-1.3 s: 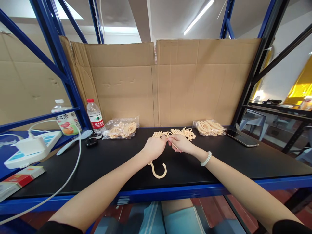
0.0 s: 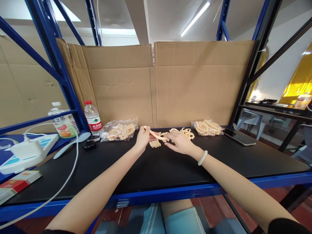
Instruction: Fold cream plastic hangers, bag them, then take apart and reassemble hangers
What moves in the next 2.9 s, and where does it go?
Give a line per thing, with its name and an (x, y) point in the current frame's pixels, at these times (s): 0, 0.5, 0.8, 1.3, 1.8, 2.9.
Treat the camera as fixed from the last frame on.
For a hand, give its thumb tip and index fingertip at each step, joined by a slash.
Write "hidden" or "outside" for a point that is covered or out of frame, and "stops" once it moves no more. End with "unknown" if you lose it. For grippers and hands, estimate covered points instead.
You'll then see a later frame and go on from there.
cream hanger arm: (152, 133) (148, 133) (146, 136) (141, 126) (148, 144) hidden
cream hanger hook: (164, 139) (167, 141) (166, 143) (177, 133) (171, 129) hidden
left hand: (150, 127)/(150, 130) (165, 141)/(166, 139) (163, 144)/(163, 146) (155, 133)/(157, 134) (146, 144)/(151, 147) (161, 147)/(162, 143)
right hand: (167, 142)/(166, 141) (168, 143)/(170, 144) (167, 145)/(170, 147) (173, 134)/(175, 138) (169, 136)/(167, 137) (180, 125)/(176, 125)

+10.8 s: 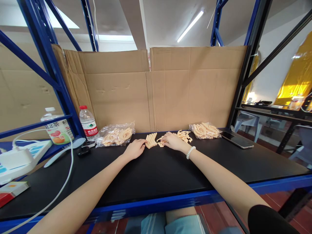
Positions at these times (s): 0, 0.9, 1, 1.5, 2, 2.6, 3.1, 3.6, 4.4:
cream hanger arm: (147, 142) (143, 138) (147, 140) (146, 145) (147, 147) (148, 149) (148, 150) (147, 150) (146, 146)
left hand: (144, 146)/(148, 144) (144, 140)/(144, 136) (150, 143)/(152, 141) (161, 151)/(156, 148) (162, 154)/(158, 151) (162, 153)/(158, 151) (162, 154)/(159, 152) (161, 153)/(159, 152) (161, 150)/(157, 149)
right hand: (163, 144)/(163, 145) (166, 137)/(166, 136) (165, 144)/(165, 141) (164, 148)/(164, 142) (163, 151)/(163, 151) (163, 150)/(165, 150) (162, 151)/(165, 150) (161, 151)/(164, 151) (160, 149)/(163, 149)

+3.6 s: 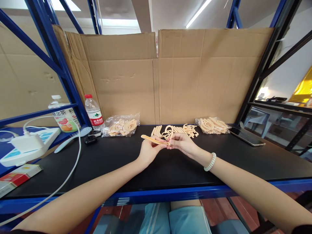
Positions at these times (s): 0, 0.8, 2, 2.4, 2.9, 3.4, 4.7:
cream hanger hook: (170, 131) (170, 131) (163, 134) (164, 133) (164, 133) (163, 134) (165, 138)
cream hanger arm: hidden hidden hidden (179, 135) (177, 136) (183, 122) (172, 132)
right hand: (168, 142)/(170, 142) (166, 141)/(169, 141) (181, 130)/(180, 131) (177, 137)/(176, 136) (176, 138)/(174, 139) (188, 118)/(187, 118) (168, 143)/(167, 140)

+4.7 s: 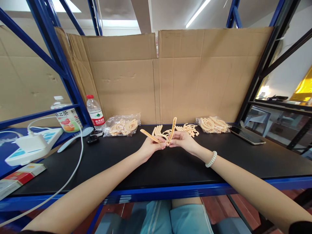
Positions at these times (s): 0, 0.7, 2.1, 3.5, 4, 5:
cream hanger arm: (152, 137) (149, 135) (160, 155) (160, 140) stops
cream hanger hook: (165, 137) (164, 133) (169, 146) (168, 133) stops
cream hanger arm: (173, 131) (169, 126) (181, 154) (178, 141) (177, 138) (181, 139)
left hand: (168, 146)/(165, 143) (166, 140)/(163, 138) (153, 156)/(153, 155) (154, 140)/(155, 140) (153, 138)/(154, 139) (152, 141)/(154, 141)
right hand: (168, 142)/(168, 139) (165, 141)/(169, 139) (194, 154)/(195, 149) (188, 142)/(190, 141) (187, 138)/(189, 138) (192, 141)/(191, 140)

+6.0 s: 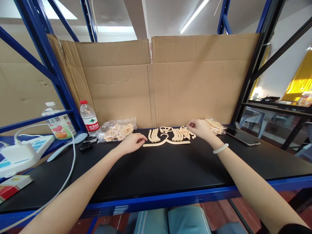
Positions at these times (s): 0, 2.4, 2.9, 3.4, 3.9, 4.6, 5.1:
cream hanger arm: (149, 136) (149, 134) (149, 135) (143, 138) (151, 128) (154, 142) (155, 139)
cream hanger hook: hidden hidden hidden hidden (167, 128) (169, 128) (174, 139)
left hand: (144, 142)/(147, 142) (150, 130)/(149, 131) (153, 132)/(148, 132) (150, 131)/(147, 133) (149, 120)/(150, 124) (159, 144)/(159, 144) (157, 140)/(158, 146)

